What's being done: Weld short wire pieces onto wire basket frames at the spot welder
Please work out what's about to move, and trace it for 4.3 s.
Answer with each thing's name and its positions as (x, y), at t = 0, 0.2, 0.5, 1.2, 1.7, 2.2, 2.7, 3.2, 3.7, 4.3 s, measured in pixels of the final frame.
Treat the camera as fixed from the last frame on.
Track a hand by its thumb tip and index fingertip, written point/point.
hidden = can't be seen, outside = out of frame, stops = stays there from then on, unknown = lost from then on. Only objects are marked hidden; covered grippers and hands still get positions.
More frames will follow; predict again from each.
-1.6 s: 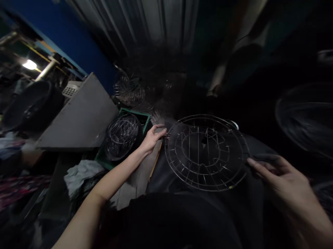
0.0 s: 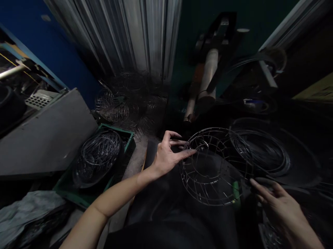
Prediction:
round wire basket with crossbars: (213, 166) (215, 166) (212, 166) (192, 160) (196, 152) (208, 165) (215, 175) (216, 176) (215, 174) (200, 175)
left hand: (196, 152)/(179, 139) (199, 156)/(181, 141) (204, 163)/(185, 144) (191, 148)/(179, 137) (195, 131)/(182, 124) (185, 131)/(176, 127) (183, 138)/(172, 133) (185, 140)/(173, 134) (182, 141)/(172, 135) (174, 153)/(167, 149)
right hand: (246, 184)/(258, 181) (244, 182)/(254, 181) (238, 181)/(244, 180) (210, 172)/(214, 173) (214, 166)/(217, 168) (242, 185)/(244, 186) (261, 199)/(261, 196) (263, 201)/(263, 198) (260, 200)/(262, 198) (232, 193)/(241, 191)

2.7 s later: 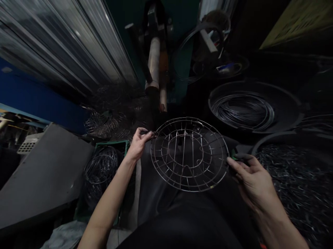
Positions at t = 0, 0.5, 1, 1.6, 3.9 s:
round wire basket with crossbars: (189, 154) (190, 154) (190, 153) (184, 158) (198, 127)
left hand: (152, 132)/(146, 131) (153, 133)/(146, 131) (153, 135)/(147, 133) (160, 147)/(155, 145) (142, 115)/(142, 123)
right hand: (228, 160)/(236, 156) (230, 161)/(237, 158) (228, 161)/(237, 157) (205, 164)/(216, 159) (235, 106)/(250, 104)

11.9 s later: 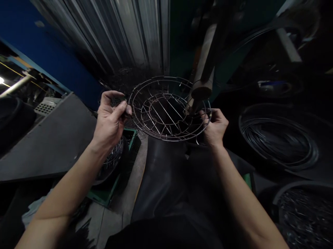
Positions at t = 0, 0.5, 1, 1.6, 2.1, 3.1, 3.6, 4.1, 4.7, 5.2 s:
round wire basket with crossbars: (168, 111) (170, 112) (163, 140) (179, 160) (162, 228) (175, 200) (179, 195) (181, 161) (194, 134) (195, 129)
left hand: (130, 102)/(122, 97) (131, 103)/(120, 97) (164, 62)/(189, 18) (188, 111)/(191, 95) unknown
right hand: (202, 112)/(204, 114) (215, 122)/(222, 113) (274, 188)/(269, 169) (180, 140)/(190, 119) (180, 232)/(178, 222) (185, 163)/(188, 163) (189, 161)/(191, 160) unknown

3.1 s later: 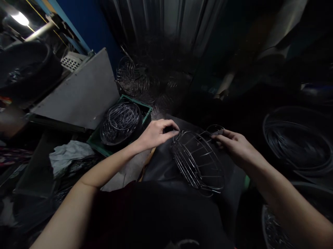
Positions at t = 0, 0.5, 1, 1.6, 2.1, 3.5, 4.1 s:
round wire basket with crossbars: (198, 160) (199, 159) (216, 129) (227, 112) (228, 108) (220, 121) (210, 142)
left hand: (178, 132)/(179, 131) (173, 138)/(173, 136) (193, 111)/(194, 110) (217, 106)/(213, 106) (221, 103)/(220, 103) (195, 121)/(188, 123) (209, 142)/(213, 139)

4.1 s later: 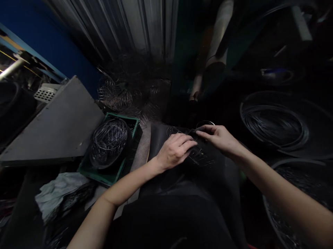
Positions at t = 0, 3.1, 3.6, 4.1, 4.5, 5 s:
large wire ring: hidden hidden (271, 18) (211, 150) (191, 147) (191, 145)
left hand: (191, 148)/(195, 143) (171, 133)/(171, 128) (174, 131)/(174, 126) (161, 121)/(174, 120) (166, 133)/(168, 129) (165, 135)/(168, 130)
right hand: (195, 132)/(195, 133) (280, 93)/(273, 96) outside/(287, 12) (231, 121)/(230, 114) (210, 130)/(206, 127) (216, 137)/(213, 133)

